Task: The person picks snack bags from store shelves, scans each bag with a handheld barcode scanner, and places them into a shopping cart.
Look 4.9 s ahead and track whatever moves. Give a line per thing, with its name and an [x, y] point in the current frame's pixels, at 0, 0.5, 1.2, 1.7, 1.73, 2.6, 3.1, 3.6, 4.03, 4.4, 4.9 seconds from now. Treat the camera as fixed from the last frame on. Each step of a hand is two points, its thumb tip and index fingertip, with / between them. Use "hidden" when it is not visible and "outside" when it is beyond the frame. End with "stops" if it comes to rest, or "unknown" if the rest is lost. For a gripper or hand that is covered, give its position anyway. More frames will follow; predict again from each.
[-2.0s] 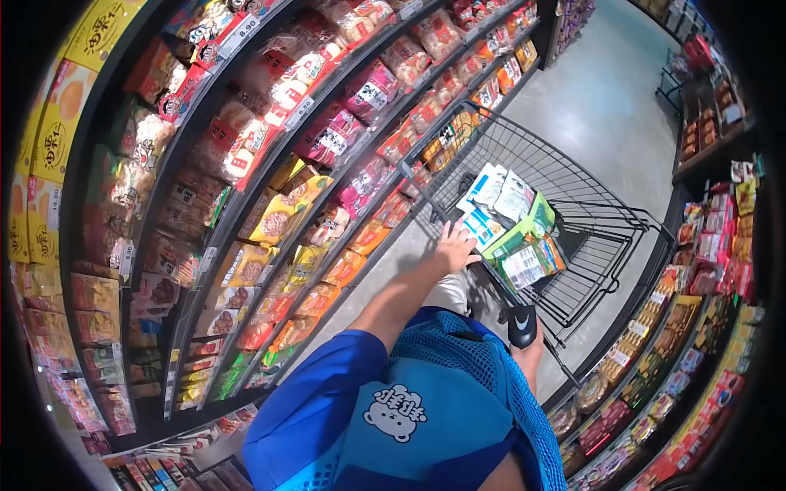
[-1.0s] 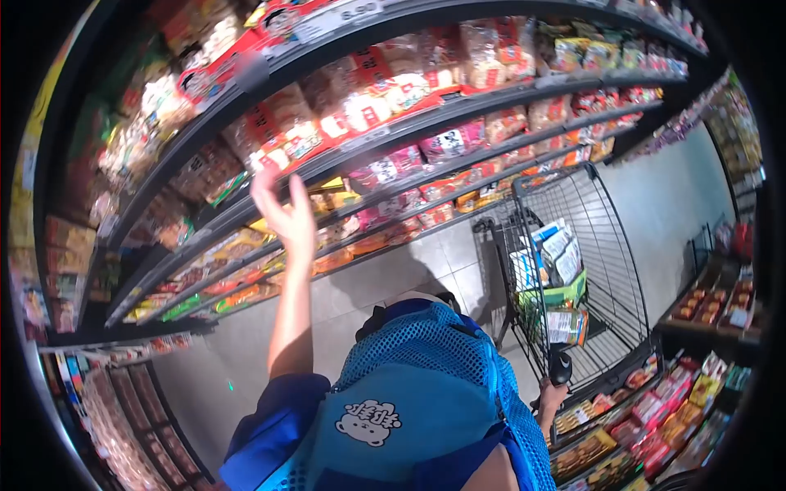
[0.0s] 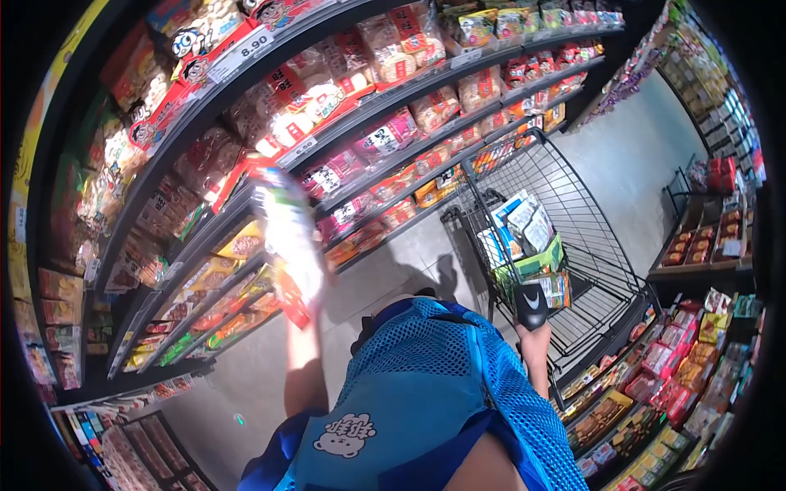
black handheld barcode scanner: [531, 306] [567, 297] [589, 317] [546, 360] [545, 360] [579, 336] [559, 364] [548, 390] [555, 353] [551, 331] [534, 298]
red-edged rice cracker bag: [287, 243] [489, 290] [526, 259] [565, 222] [566, 221] [580, 234] [558, 208] [527, 244] stops
red-edged rice cracker bag: [273, 118] [273, 118] [273, 118] [273, 118] [273, 118] [273, 118] [273, 118] [273, 118] [273, 118] [273, 118] [290, 101]
left hand: [282, 246]/[300, 233] [501, 286]/[520, 290] [516, 272]/[516, 258] [563, 231]/[562, 214] [565, 231]/[563, 214] [580, 250]/[581, 229] [562, 228]/[559, 210] [526, 230]/[517, 207] [468, 265]/[465, 248] [312, 165]/[286, 161] [267, 114]/[269, 131]
right hand: [516, 325]/[522, 315] [540, 309]/[550, 293] [564, 321]/[574, 318] [530, 370]/[540, 365] [529, 369]/[538, 364] [558, 349]/[560, 344] [539, 374]/[544, 372] [530, 399]/[536, 396] [544, 369]/[548, 364] [539, 348]/[539, 346] [524, 314]/[526, 308]

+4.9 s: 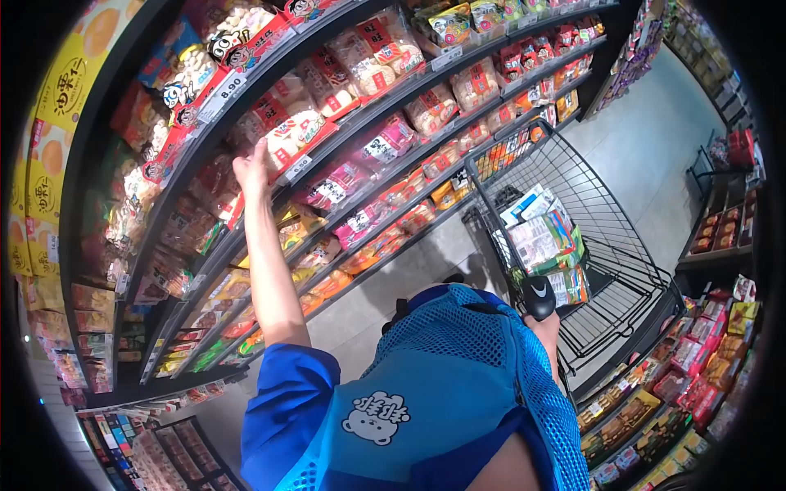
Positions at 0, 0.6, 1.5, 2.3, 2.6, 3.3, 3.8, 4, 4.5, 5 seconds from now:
black handheld barcode scanner: [538, 297] [546, 264] [590, 286] [570, 315] [593, 274] [599, 306] [587, 361] [578, 379] [563, 365] [554, 330]
red-edged rice cracker bag: [282, 125] [443, 237] [524, 241] [560, 165] [558, 155] [554, 156] [540, 209] [546, 239] [525, 233] [607, 175]
left hand: [263, 139]/[267, 154] [412, 220]/[440, 202] [517, 277]/[522, 266] [567, 181]/[568, 169] [570, 178]/[570, 163] [569, 182]/[568, 168] [547, 215]/[548, 204] [551, 239]/[551, 229] [537, 254]/[536, 248] [510, 254]/[514, 241]
right hand: [528, 315]/[530, 308] [520, 283]/[532, 269] [566, 299]/[583, 286] [554, 330]/[558, 328] [572, 296]/[573, 286] [574, 324]/[576, 320] [565, 368]/[567, 365] [557, 382]/[558, 381] [545, 372]/[549, 371] [538, 337]/[547, 335]

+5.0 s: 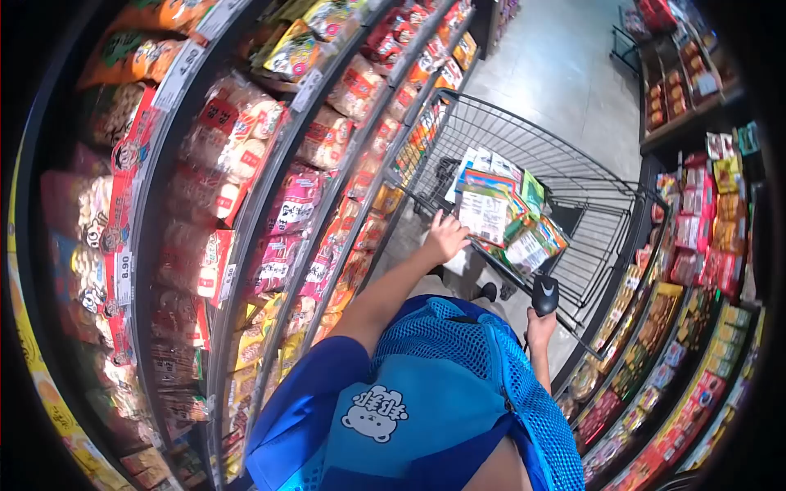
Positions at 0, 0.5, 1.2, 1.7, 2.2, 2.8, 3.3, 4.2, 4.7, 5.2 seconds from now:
black wire shopping cart: [522, 206] [531, 181] [554, 145] [561, 121] stops
black handheld barcode scanner: [544, 295] [563, 263] [593, 189] [603, 154] [599, 145] [598, 148] [559, 100] [622, 97] [630, 112] [614, 133]
large red-edged rice cracker bag: [236, 125] [236, 125] [236, 125] [236, 125] [241, 121] [276, 150] [415, 81] [570, 78] [572, 65] [559, 15]
left hand: [467, 246]/[465, 232] [486, 215]/[483, 206] [503, 160]/[502, 141] [264, 140]/[236, 148] [237, 137]/[231, 166] [262, 175]/[274, 168] [391, 61]/[405, 70] [549, 53]/[546, 64] [575, 82]/[560, 72] [564, 28]/[549, 17]
right hand: [531, 308]/[540, 301] [549, 278]/[554, 280] [584, 206]/[587, 207] [597, 169]/[600, 169] [594, 158]/[599, 151] [592, 160]/[597, 156] [551, 116]/[555, 107] [620, 104]/[616, 92] [624, 121]/[624, 118] [613, 145]/[613, 141]

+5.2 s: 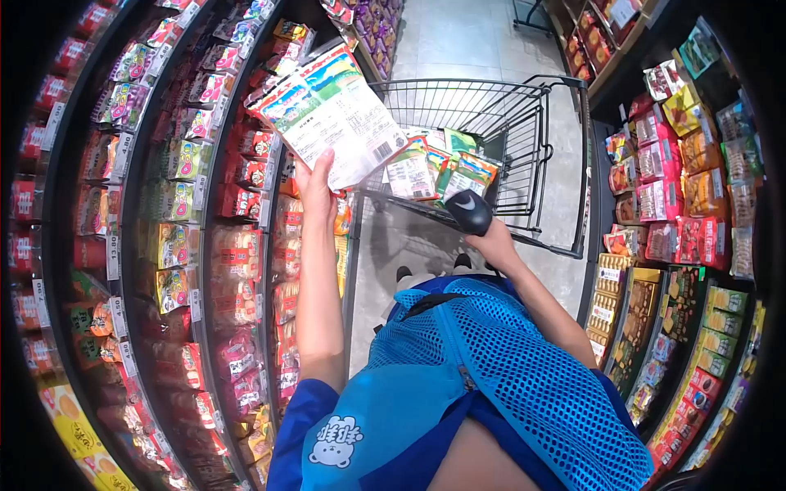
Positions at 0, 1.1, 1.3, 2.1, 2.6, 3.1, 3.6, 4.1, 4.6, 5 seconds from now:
black handheld barcode scanner: [469, 212] [448, 189] [472, 182] [542, 255] [486, 235] [432, 223] [401, 219] [344, 205] [325, 161] [419, 168]
large red-edged rice cracker bag: [329, 119] [325, 105] [334, 106] [440, 172] [432, 168] stops
yellow pineapple candy pouch: [174, 288] [174, 288] [174, 288] [174, 288] [174, 288] [174, 288] [168, 294] [183, 288] [285, 191] [321, 165]
left hand: [328, 150]/[316, 136] [325, 138]/[311, 124] [335, 139]/[322, 126] [436, 194]/[429, 180] [387, 294]/[383, 283] [185, 314]/[177, 320] [161, 315]/[163, 314] [153, 281]/[158, 280] [242, 200]/[274, 173] [301, 163]/[322, 152]
right hand: [467, 233]/[471, 222] [442, 232]/[446, 226] [460, 222]/[462, 215] [527, 277]/[529, 275] [484, 258]/[488, 245] [437, 248]/[434, 240] [403, 243]/[405, 231] [342, 237]/[343, 220] [308, 195]/[315, 182] [409, 198]/[414, 191]

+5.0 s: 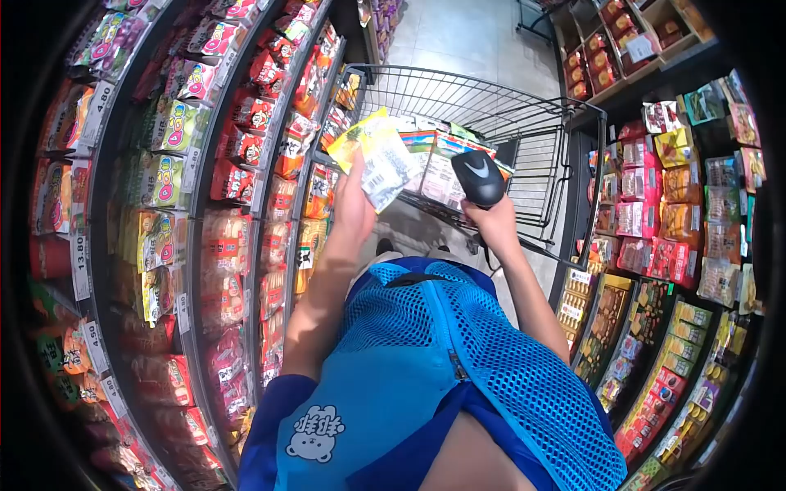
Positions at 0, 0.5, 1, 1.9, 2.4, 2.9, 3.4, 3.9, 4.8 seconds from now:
black handheld barcode scanner: [478, 178] [436, 177] [467, 202] [524, 269] [457, 231] [459, 231] [463, 235] [444, 214] [510, 180]
yellow pineapple candy pouch: [373, 157] [381, 109] [372, 112] [495, 197] stops
yellow pineapple candy pouch: [161, 239] [161, 239] [161, 239] [161, 239] [161, 239] [157, 236] [148, 251] [266, 254] [399, 110]
left hand: [356, 152]/[376, 142] [361, 102]/[383, 97] [368, 111]/[373, 100] [432, 198]/[425, 179] [159, 313]/[147, 325] [154, 259]/[145, 257] [128, 276]/[126, 277] [216, 222]/[229, 230] [379, 111]/[401, 99]
right hand: [464, 207]/[468, 199] [432, 212]/[435, 210] [456, 241]/[461, 233] [515, 289]/[521, 286] [456, 258]/[457, 243] [453, 256]/[456, 240] [457, 259]/[460, 243] [433, 247]/[436, 221] [497, 210]/[500, 194]

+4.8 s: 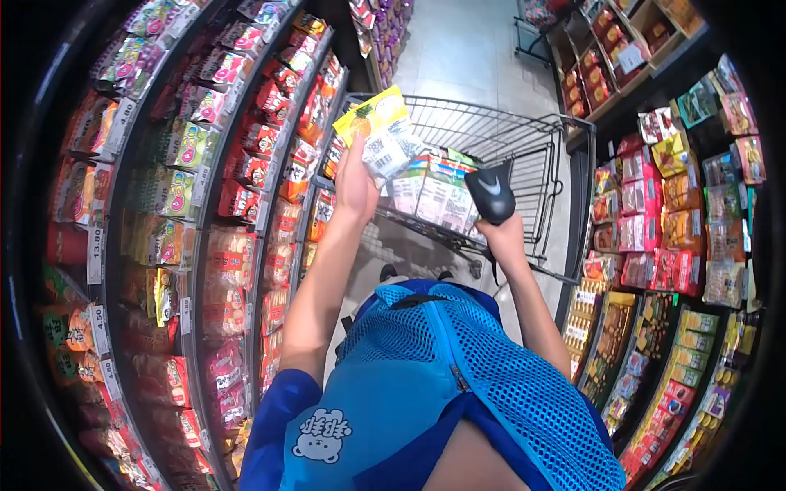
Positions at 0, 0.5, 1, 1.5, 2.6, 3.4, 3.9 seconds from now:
black handheld barcode scanner: [490, 194] [408, 171] [434, 197] [527, 298] [447, 253] [455, 255] [434, 193]
yellow pineapple candy pouch: [379, 133] [356, 109] [349, 111] [472, 191] [486, 224] stops
green apple candy pouch: [172, 193] [172, 193] [172, 193] [172, 193] [172, 193] [157, 201] [339, 219]
left hand: [358, 133]/[378, 122] [331, 110]/[354, 96] [324, 112]/[344, 102] [481, 205]/[476, 188] [168, 215]/[151, 216] [147, 224]/[143, 224] [319, 163]/[323, 181]
right hand: [478, 224]/[481, 208] [408, 212]/[410, 209] [427, 240]/[427, 216] [515, 317]/[521, 311] [447, 274]/[446, 261] [450, 276]/[456, 261] [416, 231]/[424, 200]

